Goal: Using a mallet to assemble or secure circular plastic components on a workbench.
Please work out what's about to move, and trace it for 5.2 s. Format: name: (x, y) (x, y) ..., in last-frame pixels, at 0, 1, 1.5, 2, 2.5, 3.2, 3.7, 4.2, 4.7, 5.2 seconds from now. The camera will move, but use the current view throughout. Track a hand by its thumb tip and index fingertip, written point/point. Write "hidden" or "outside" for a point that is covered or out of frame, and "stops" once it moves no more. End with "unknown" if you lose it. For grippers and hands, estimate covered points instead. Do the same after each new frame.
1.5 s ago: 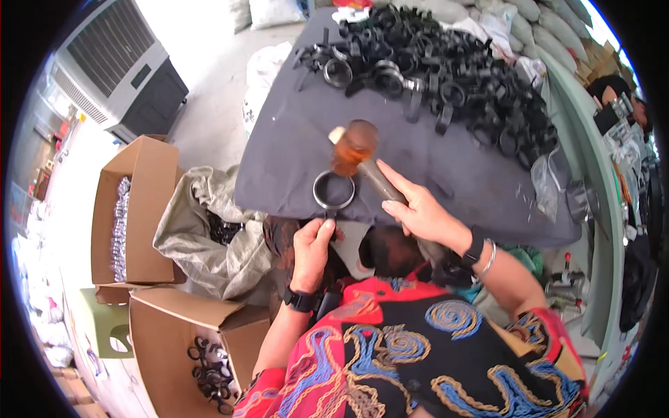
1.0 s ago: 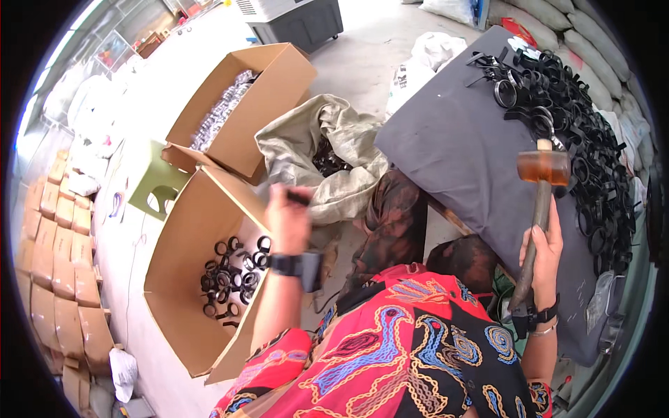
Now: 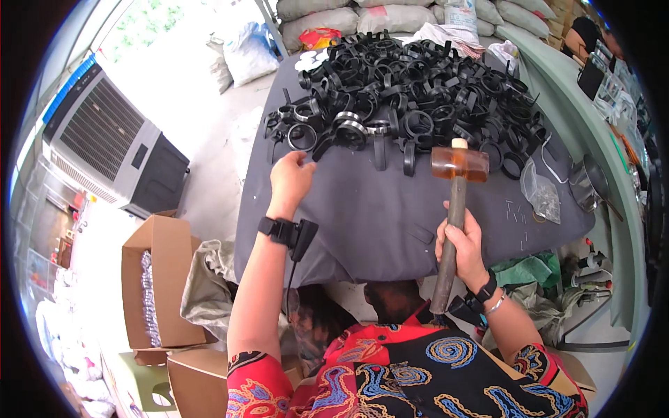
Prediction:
mallet with amber head: (458, 193) (452, 192) (454, 192) (420, 209) (435, 202) (439, 207) (436, 195) (417, 202) (363, 221) (316, 249)
black handled ring with metal band: (302, 137) (320, 144) (317, 219) (314, 230) (310, 242) (310, 242) (310, 242) (319, 232) (321, 262) (319, 260)
left hand: (312, 163)/(302, 156) (297, 160)/(291, 146) (304, 240)/(289, 247) (307, 260)/(289, 243) (282, 271)/(242, 215) unknown
right hand: (449, 227)/(446, 205) (440, 232)/(441, 215) (443, 228)/(442, 207) (414, 251)/(417, 235) (428, 241)/(429, 225) (432, 246)/(435, 235) (429, 235)/(426, 210) (412, 234)/(416, 225) (386, 266)/(373, 221) (346, 273)/(318, 243)

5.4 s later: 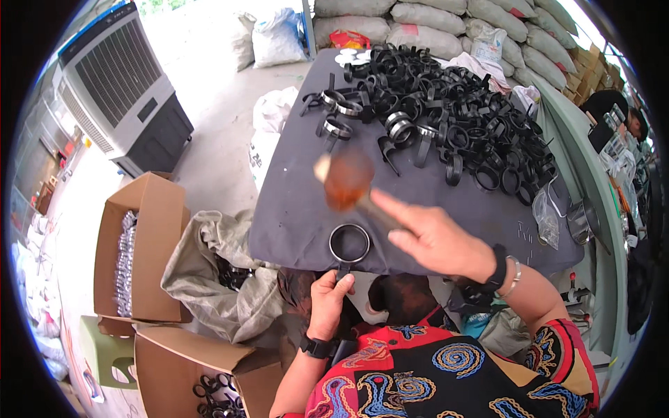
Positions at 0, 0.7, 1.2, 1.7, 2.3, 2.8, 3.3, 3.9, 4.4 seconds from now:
mallet with amber head: (368, 201) (384, 230) (402, 252) (366, 253) (354, 212) (383, 207) (391, 217) (394, 271) (439, 210)
black handled ring with metal band: (349, 243) (349, 246) (346, 243) (348, 242) (349, 241) (346, 247) (346, 243) (344, 241) (177, 358)
left hand: (350, 274)/(352, 283) (351, 282)/(352, 289) (354, 276)/(353, 282) (356, 279)/(357, 282) (354, 277)/(355, 282) (353, 276)/(354, 283) (353, 277)/(354, 283) (352, 277)/(353, 280) (186, 345)/(195, 337)
right hand: (393, 232)/(377, 186) (403, 260)/(392, 219) (421, 280)/(413, 240) (390, 284)/(366, 245) (378, 235)/(361, 198) (403, 240)/(393, 200) (411, 248)/(402, 208) (415, 291)/(403, 257) (448, 241)/(447, 203)

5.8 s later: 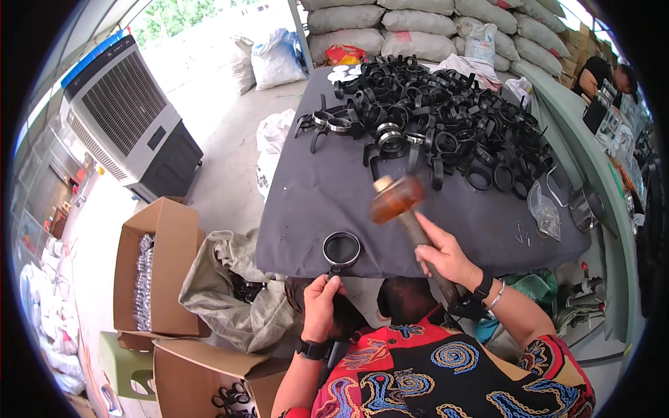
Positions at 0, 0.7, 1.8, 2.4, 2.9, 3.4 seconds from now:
mallet with amber head: (408, 219) (357, 225) (393, 267) (324, 218) (353, 223) (384, 230)
black handled ring with metal band: (342, 249) (342, 250) (339, 250) (340, 250) (340, 252) (293, 261)
left hand: (336, 276)/(340, 286) (346, 283)/(352, 290) (345, 286)/(352, 292) (347, 283)/(353, 292) (345, 281)/(352, 288) (293, 295)/(302, 300)
right hand: (419, 250)/(415, 211) (380, 251)/(364, 213) (411, 291)/(400, 255) (357, 260)/(331, 220) (374, 245)/(358, 212) (400, 257)/(392, 222)

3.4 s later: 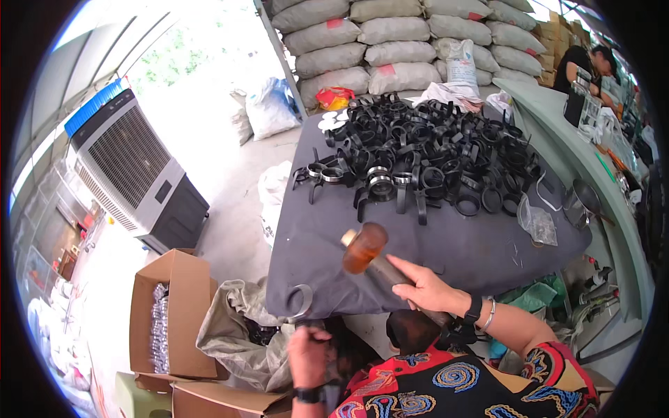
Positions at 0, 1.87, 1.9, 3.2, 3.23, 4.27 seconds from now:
mallet with amber head: (380, 265) (391, 249) (384, 250) (396, 279) (399, 277) (345, 256)
black handled ring with metal band: (331, 175) (348, 289) stops
left hand: (303, 332)/(312, 336) (346, 316)/(350, 321) (347, 316)/(352, 322) (355, 315)/(359, 323) (355, 318)/(358, 327) (359, 316)/(363, 324)
right hand: (397, 289)/(387, 257) (408, 274)/(398, 241) (404, 276)/(393, 241) (418, 304)/(405, 269) (420, 307)/(407, 271) (373, 275)/(355, 247)

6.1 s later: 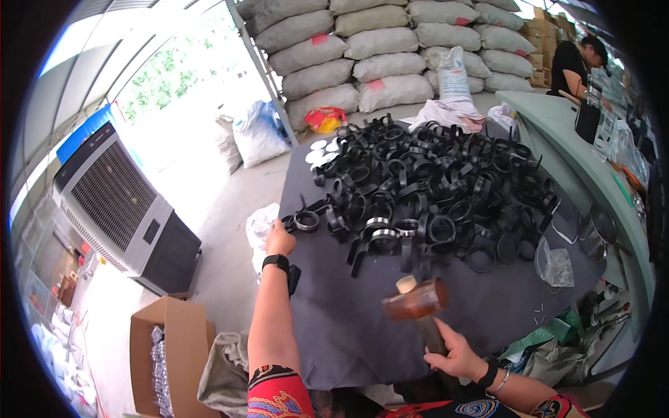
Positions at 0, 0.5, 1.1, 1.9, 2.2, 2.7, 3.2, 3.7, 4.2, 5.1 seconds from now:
mallet with amber head: (425, 322) (427, 314) (352, 341) (378, 342) (390, 360) (378, 386) (336, 371) (370, 335) (414, 303) (406, 318)
black handled ring with metal band: (306, 220) (323, 265) (346, 363) (349, 363) (349, 360) (344, 367) (349, 362) (347, 360) outside hidden
left hand: (285, 236)/(279, 221) (313, 283)/(310, 287) (353, 386)/(357, 391) (355, 386)/(359, 393) (355, 379)/(359, 386) (355, 385)/(360, 390) (359, 385)/(363, 390) (358, 383)/(362, 389) outside (294, 241)/(291, 232)
right hand: (428, 360)/(429, 319) (428, 349)/(430, 309) (383, 373)/(358, 332) (403, 367)/(387, 331) (411, 380)/(395, 347) (406, 402)/(377, 380) (369, 387)/(337, 365) (388, 359)/(376, 326) (425, 330)/(418, 293) (413, 349)/(412, 311)

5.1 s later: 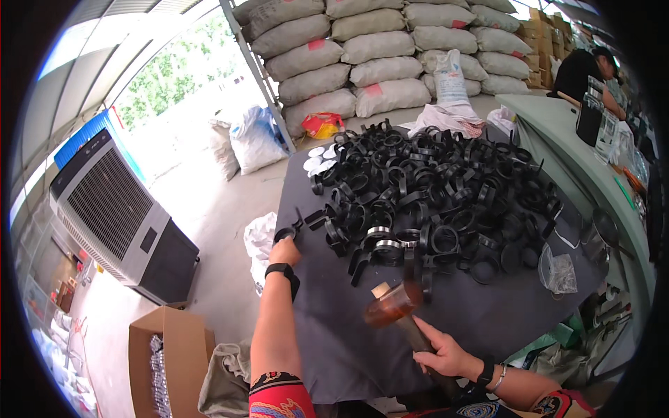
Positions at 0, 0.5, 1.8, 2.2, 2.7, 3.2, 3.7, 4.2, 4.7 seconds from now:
mallet with amber head: (408, 326) (406, 313) (385, 338) (331, 371) (369, 334) (393, 382) (341, 406) (344, 363) (389, 339)
black handled ring with metal band: (285, 235) (319, 321) (334, 376) (341, 371) (341, 373) (341, 370) (345, 368) (347, 375) (293, 391)
left hand: (292, 250)/(289, 241) (327, 324)/(312, 313) (341, 400)/(352, 403) (345, 396)/(358, 400) (349, 398)/(359, 405) (349, 396)/(359, 402) (349, 397)/(360, 400) (352, 395)/(363, 400) (307, 406)/(324, 410)
right hand: (416, 357)/(414, 318) (415, 346)/(411, 306) (405, 368)/(393, 328) (373, 392)/(337, 368) (397, 367)/(378, 324) (417, 402)/(397, 376) (380, 417)/(342, 401) (368, 373)/(342, 344) (406, 366)/(394, 328)

